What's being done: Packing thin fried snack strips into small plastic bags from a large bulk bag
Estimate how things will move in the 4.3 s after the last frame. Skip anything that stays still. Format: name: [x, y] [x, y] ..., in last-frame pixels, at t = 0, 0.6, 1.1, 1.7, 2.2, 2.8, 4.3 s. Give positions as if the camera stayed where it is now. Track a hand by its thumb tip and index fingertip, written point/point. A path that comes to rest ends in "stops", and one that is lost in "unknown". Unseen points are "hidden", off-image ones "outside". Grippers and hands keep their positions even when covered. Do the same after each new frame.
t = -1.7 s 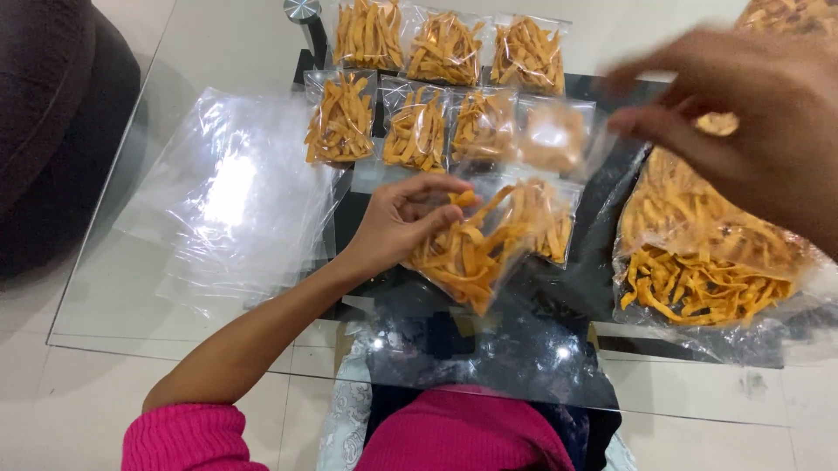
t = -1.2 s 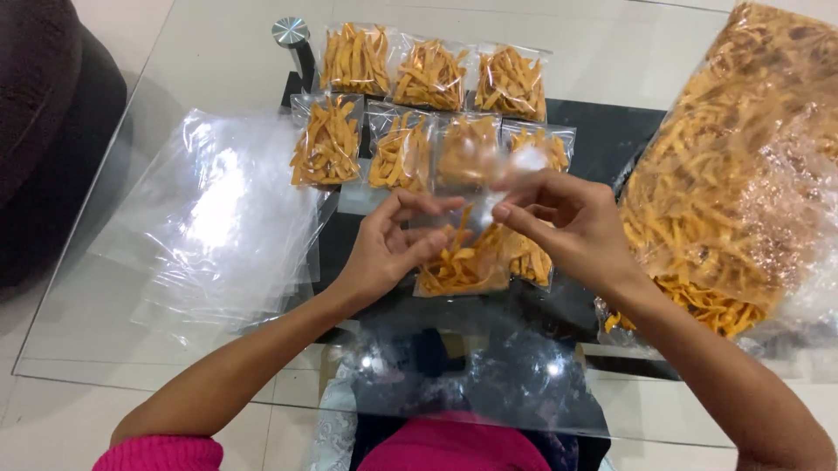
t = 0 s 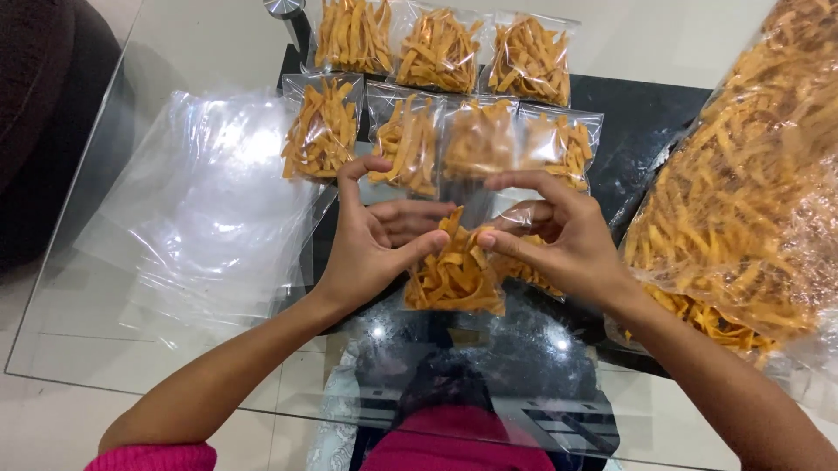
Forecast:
small filled snack bag with folded top: [454, 262] [451, 259] [452, 275] [457, 252] [437, 257] [450, 238] [254, 26]
left hand: [444, 244]/[397, 179] [423, 221]/[426, 205] [442, 232]/[440, 197] [423, 208]/[429, 201] [411, 195]/[403, 218] [448, 248]/[431, 180] outside/[225, 2]
right hand: [484, 242]/[487, 188] [492, 222]/[512, 181] [482, 224]/[477, 194] [506, 198]/[503, 194] [466, 290]/[472, 180] [487, 233]/[491, 182] [511, 301]/[488, 231]

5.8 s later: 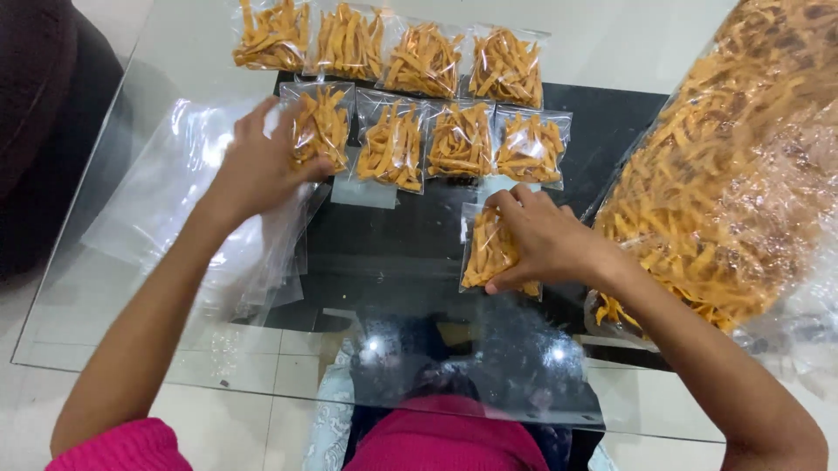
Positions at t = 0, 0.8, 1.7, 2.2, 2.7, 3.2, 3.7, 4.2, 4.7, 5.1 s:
small filled snack bag: [500, 249] [276, 55] [256, 102] stops
small clear plastic bag: hidden hidden hidden hidden [237, 250] [235, 234] [233, 236] [292, 258] [304, 169] [216, 193]
left hand: [336, 161]/[305, 101] [254, 175]/[218, 123] [175, 194]/[167, 171] [198, 176]/[167, 135] [286, 238]/[249, 180] [215, 207]/[218, 190] [210, 210]/[215, 189] [251, 224]/[238, 199] [256, 196]/[232, 203] [123, 165]/[180, 184]
right hand: [485, 291]/[491, 208] [291, 114]/[297, 38] [256, 138]/[234, 54] [288, 150]/[251, 98] [312, 330]/[283, 292] [290, 303]/[263, 277] [256, 277]/[238, 275] [324, 316]/[302, 310] [336, 159]/[324, 158] [287, 256]/[255, 256]

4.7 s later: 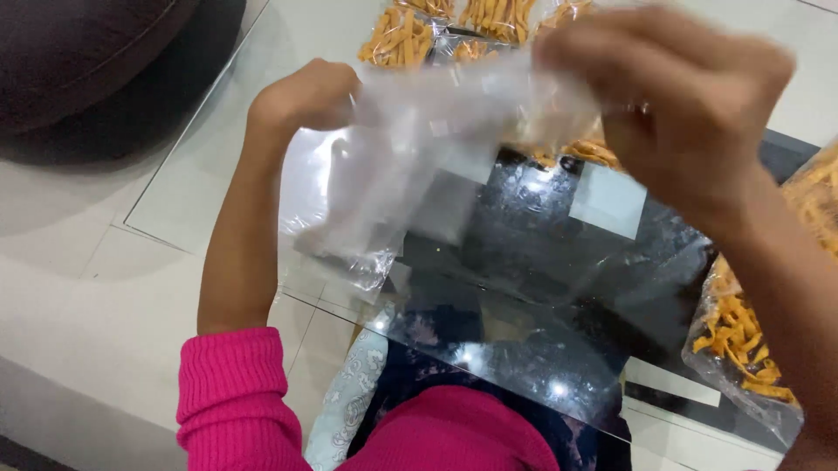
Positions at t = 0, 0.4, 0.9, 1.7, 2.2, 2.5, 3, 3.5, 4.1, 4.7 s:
small clear plastic bag: [452, 105] [348, 112] [366, 128] [383, 115] [407, 135] [583, 127] [571, 230] [555, 280] [586, 240] [578, 270]
left hand: [387, 124]/[358, 127] [291, 55]/[323, 93] [330, 96]/[326, 73] [388, 84]/[378, 43] [347, 108]/[342, 83] [361, 109]/[352, 38] [576, 209]/[575, 200] [560, 304]/[550, 279] [570, 275]/[604, 201] [554, 297]/[614, 249]
right hand: [548, 77]/[530, 76] [399, 190]/[375, 179] [456, 210]/[409, 172] [532, 198]/[516, 180] [452, 185]/[479, 106] [618, 162]/[617, 165] [631, 259]/[627, 231] [618, 291]/[648, 249] [647, 268]/[628, 262] [595, 319]/[590, 276]

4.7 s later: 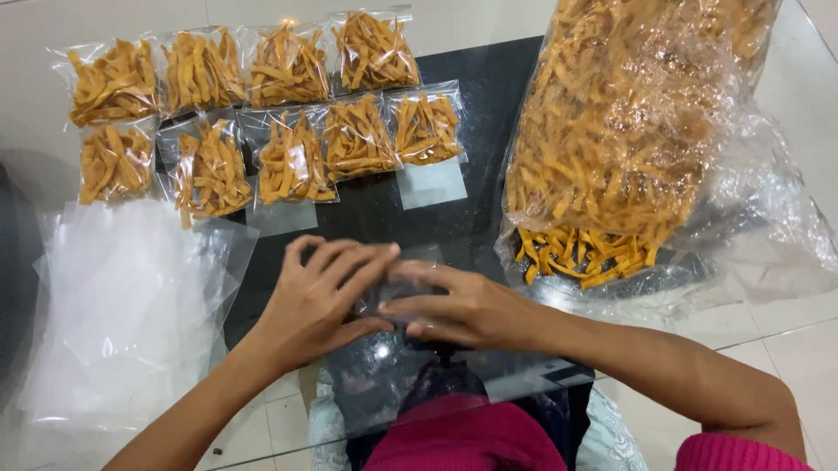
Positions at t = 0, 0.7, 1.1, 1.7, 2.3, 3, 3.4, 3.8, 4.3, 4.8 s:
small clear plastic bag: [393, 290] [398, 275] [395, 270] [359, 257] [360, 267] [369, 270] [385, 266] [374, 250] [371, 251] [378, 259]
large bulk bag of snack strips: [628, 131] [630, 122] [631, 120] [602, 80] [590, 112] stops
short fried snack strip: hidden hidden hidden hidden hidden [368, 291] [346, 272] [334, 270] [332, 271] [340, 276]
left hand: [390, 325]/[402, 260] [389, 317]/[376, 236] [389, 311]/[376, 229] [341, 251]/[327, 218] [336, 253]/[339, 233] [368, 287]/[352, 221] [386, 305]/[360, 222] [380, 297]/[348, 219] [377, 299]/[343, 218] [386, 308]/[355, 226]
right hand: [408, 342]/[382, 307] [640, 237]/[614, 225] [620, 192]/[608, 191] [560, 143]/[549, 135] [516, 205]/[519, 206] [411, 287]/[402, 283] [401, 300]/[381, 270] [488, 229]/[479, 211] [521, 176]/[513, 161] [443, 262]/[431, 243]

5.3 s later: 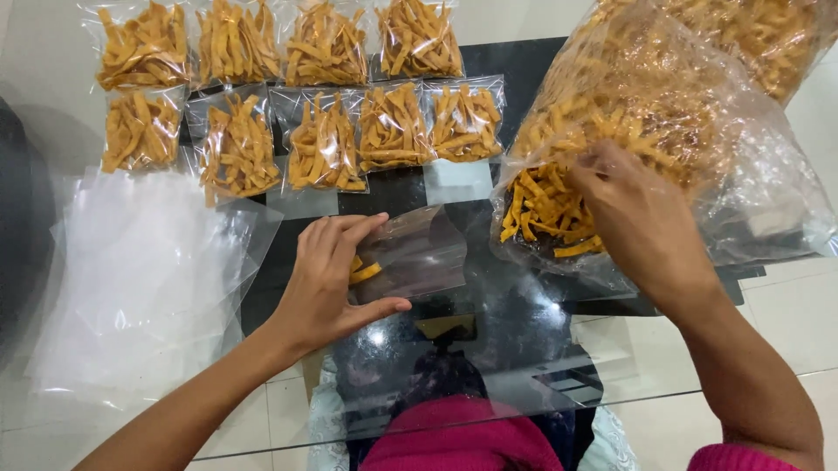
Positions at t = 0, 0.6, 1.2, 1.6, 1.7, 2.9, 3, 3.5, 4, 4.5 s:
small clear plastic bag: [409, 255] [413, 260] [414, 259] [412, 258] [412, 259] [410, 259] [411, 259] [372, 232] [397, 245] [407, 258]
fried snack strip: hidden [481, 251] [381, 281] [381, 280] [381, 281] hidden hidden hidden hidden hidden
fried snack strip with curled tip: hidden hidden hidden hidden [594, 216] [397, 272] [398, 272] hidden hidden hidden
curved fried snack strip: hidden hidden hidden hidden hidden [552, 196] [510, 233] hidden hidden hidden
left hand: [410, 307]/[384, 219] [413, 313]/[391, 224] [412, 311]/[391, 225] [411, 311]/[389, 223] [411, 310]/[389, 223] [411, 308]/[389, 224] [412, 309]/[390, 225] [398, 287]/[363, 205] [403, 290]/[369, 210] [411, 304]/[386, 221]
right hand: [617, 203]/[565, 144] [512, 258]/[515, 240] [558, 200]/[559, 181] [572, 193]/[572, 176] [574, 195]/[572, 181] [552, 205]/[552, 175] [523, 225]/[533, 188] [551, 210]/[537, 212] [612, 171]/[613, 170] [490, 269]/[484, 244]

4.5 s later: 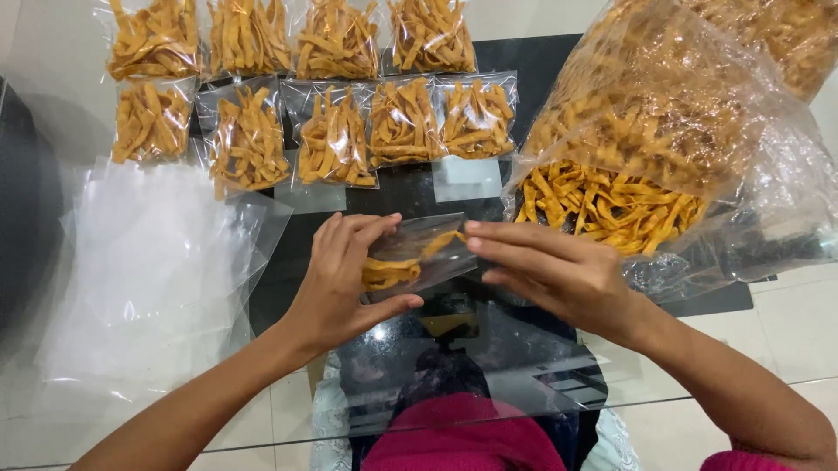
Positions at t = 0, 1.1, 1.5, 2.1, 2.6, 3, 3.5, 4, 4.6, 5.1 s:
small clear plastic bag: [416, 255] [406, 247] [414, 260] [433, 242] [437, 252] [434, 252] [435, 259] [435, 259] [419, 215] [416, 218]
twisted fried snack strip: [443, 241] [415, 251] [418, 272] hidden hidden hidden hidden hidden hidden hidden
left hand: [420, 302]/[396, 218] [383, 248]/[371, 209] [399, 268]/[386, 221] [421, 299]/[373, 197] [397, 273]/[354, 202] [398, 276]/[357, 205] [405, 285]/[364, 201] [409, 296]/[391, 219] [385, 256]/[360, 189] [386, 258]/[362, 193]
right hand: [501, 268]/[496, 243] [553, 187]/[559, 174] [471, 278]/[464, 257] [505, 240]/[503, 229] [489, 297]/[460, 259] [483, 294]/[457, 273] [483, 303]/[458, 260] [502, 280]/[460, 263] [616, 168]/[609, 148] [642, 131]/[636, 197]

